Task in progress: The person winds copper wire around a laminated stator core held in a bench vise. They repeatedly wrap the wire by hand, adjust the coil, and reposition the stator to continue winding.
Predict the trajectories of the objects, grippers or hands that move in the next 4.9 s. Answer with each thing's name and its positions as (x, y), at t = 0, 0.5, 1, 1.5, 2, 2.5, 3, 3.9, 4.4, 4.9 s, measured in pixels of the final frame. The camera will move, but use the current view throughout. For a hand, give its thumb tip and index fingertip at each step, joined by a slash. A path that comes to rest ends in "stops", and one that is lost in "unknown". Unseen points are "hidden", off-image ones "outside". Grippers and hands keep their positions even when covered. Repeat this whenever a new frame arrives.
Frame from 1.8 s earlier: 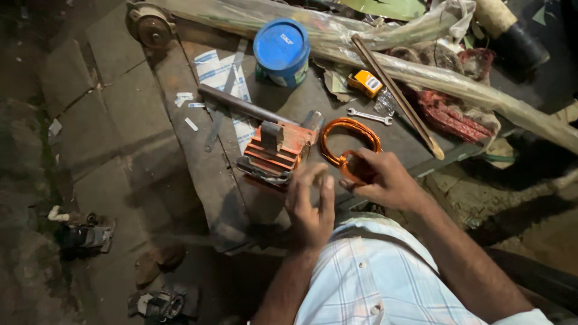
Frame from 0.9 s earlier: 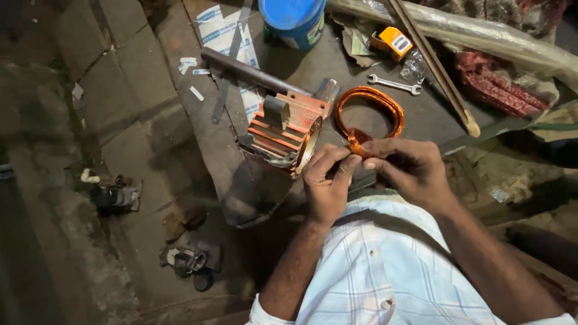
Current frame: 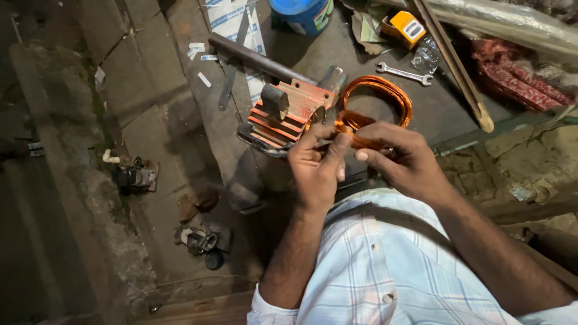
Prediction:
small copper wire coil: (356, 129) (349, 131) (361, 126) (352, 128) (351, 115) (367, 107) (359, 110) (334, 123) (314, 133) (311, 150)
orange finned motor stator housing: (286, 117) (286, 117) (286, 117) (286, 117) (286, 117) (286, 117) (286, 117) (286, 117) (263, 142) (264, 143)
left hand: (345, 137)/(345, 136) (345, 132)/(344, 124) (345, 135)/(341, 136) (343, 139)/(338, 129) (349, 127)/(346, 122) (348, 150)/(343, 138) (292, 176)/(290, 166) (231, 128)/(235, 124) (225, 142)/(228, 136) (229, 140)/(237, 139)
right hand: (361, 154)/(355, 139) (361, 151)/(353, 151) (359, 152)/(369, 155) (367, 142)/(363, 139) (357, 145)/(356, 126) (367, 132)/(362, 125) (361, 138)/(358, 124) (331, 159)/(315, 131) (311, 165)/(305, 152) (342, 153)/(329, 137)

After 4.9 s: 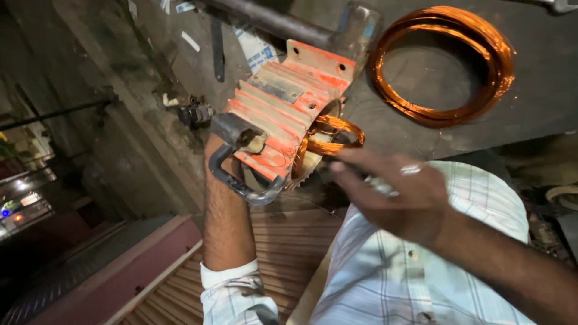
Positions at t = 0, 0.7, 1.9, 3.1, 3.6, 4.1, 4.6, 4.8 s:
small copper wire coil: (333, 135) (324, 127) (312, 129) (310, 119) (309, 114) (307, 115) (301, 119) (304, 119)
orange finned motor stator housing: (282, 119) (277, 110) (270, 114) (271, 105) (267, 104) (266, 107) (262, 106) (260, 104)
left hand: (246, 115)/(256, 111) (249, 121)/(257, 114) (262, 130)/(255, 112) (262, 132)/(257, 116) (262, 134)/(256, 118) (260, 135)/(254, 121) (257, 136)/(250, 122) (257, 135)/(249, 122)
right hand: (356, 174)/(333, 160) (336, 140)/(327, 127) (334, 141)/(328, 132) (329, 143)/(329, 134) (332, 137)/(325, 125) (334, 136)/(331, 123) (329, 132)/(330, 124) (322, 131)/(330, 121)

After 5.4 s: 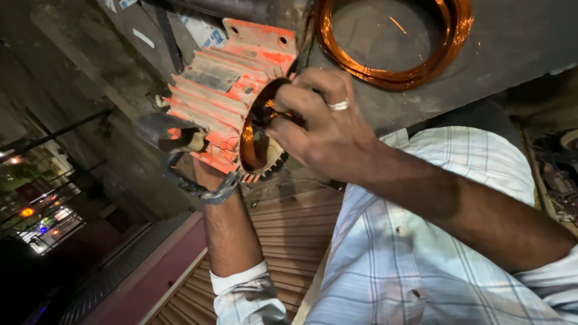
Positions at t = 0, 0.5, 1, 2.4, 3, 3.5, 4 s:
small copper wire coil: (275, 110) (273, 112) (277, 111) (271, 111) (270, 113) (266, 109) (260, 113)
orange finned motor stator housing: (228, 105) (226, 109) (228, 110) (225, 107) (223, 109) (221, 106) (216, 104)
left hand: (238, 132)/(228, 121) (237, 128)/(227, 117) (238, 130)/(227, 120) (232, 120)/(217, 117) (233, 117)/(216, 121) (219, 127)/(255, 120) (195, 117)/(214, 105)
right hand: (279, 136)/(286, 126) (277, 140)/(282, 130) (281, 142)/(270, 134) (289, 142)/(283, 137) (288, 140)/(275, 132) (286, 138)/(273, 127) (283, 137)/(268, 126)

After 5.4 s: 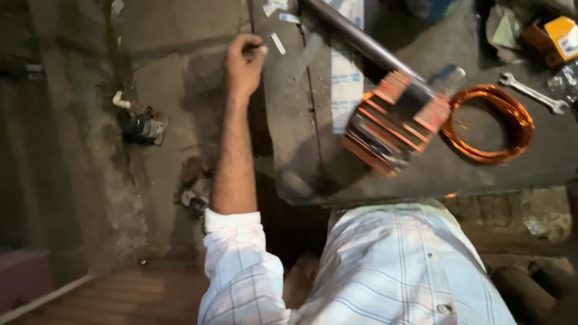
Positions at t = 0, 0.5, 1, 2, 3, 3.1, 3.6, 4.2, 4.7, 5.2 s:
small white insulation paper strip: (289, 18) (300, 0) (350, 53) outside (478, 303) (488, 296) (494, 249) (517, 251) (503, 249) (489, 248)
left hand: (266, 45)/(260, 38) (301, 2)/outside (330, 36)/(326, 28) outside (463, 320)/(474, 307) (453, 313)/(462, 302) (442, 283)/(450, 273) (456, 274)/(462, 267) (442, 240)/(439, 227) (461, 243)/(455, 227)

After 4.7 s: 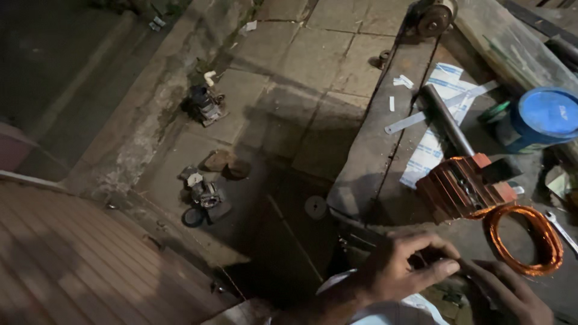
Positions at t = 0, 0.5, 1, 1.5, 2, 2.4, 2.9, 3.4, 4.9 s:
small copper wire coil: (449, 188) (449, 188) (449, 188) (449, 188) (449, 188) (449, 188) (449, 188) hidden (339, 154)
orange finned motor stator housing: (465, 188) (465, 188) (465, 188) (465, 188) (465, 188) (465, 188) (465, 188) (465, 188) (341, 127)
small white insulation paper strip: (490, 307) (483, 300) (475, 294) (470, 299) (447, 278) (421, 241) (416, 229) hidden hidden
left hand: (454, 269)/(449, 264) (467, 278)/(465, 266) (454, 290)/(461, 282) (452, 293)/(458, 282) (428, 268)/(431, 259) (408, 238)/(409, 230) (407, 228)/(406, 219) (432, 226)/(432, 218) (322, 106)/(324, 107)
right hand: (472, 292)/(466, 266) (475, 291)/(473, 270) (483, 318)/(500, 303) (486, 322)/(501, 310) (473, 297)/(483, 286) (433, 252)/(443, 245) (425, 239)/(432, 233) (443, 241)/(453, 231) (370, 152)/(373, 147)

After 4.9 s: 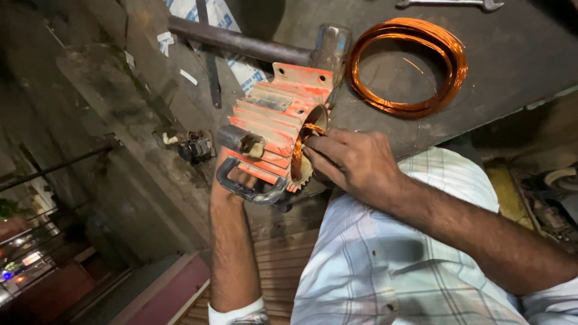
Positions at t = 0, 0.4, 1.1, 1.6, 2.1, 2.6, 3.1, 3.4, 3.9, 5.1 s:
small copper wire coil: (312, 130) (312, 132) (315, 123) (318, 124) (318, 120) (313, 122) (311, 113) (303, 117) (303, 112) (296, 175)
orange finned motor stator housing: (275, 134) (277, 133) (277, 123) (279, 122) (277, 119) (274, 120) (267, 111) (265, 112) (265, 106) (275, 151)
left hand: (241, 142)/(248, 126) (240, 143)/(249, 126) (235, 145)/(245, 126) (240, 144)/(248, 126) (239, 141)/(245, 130) (237, 136)/(243, 124) (227, 124)/(233, 118) (231, 122)/(237, 112) (228, 123)/(238, 111) (269, 195)/(250, 190)
right hand: (312, 158)/(311, 143) (311, 157)/(315, 146) (323, 154)/(323, 140) (324, 153)/(323, 141) (328, 159)/(330, 137) (317, 153)/(316, 139) (317, 150)/(318, 133) (307, 151)/(306, 137) (325, 164)/(303, 138) (436, 168)/(423, 140)

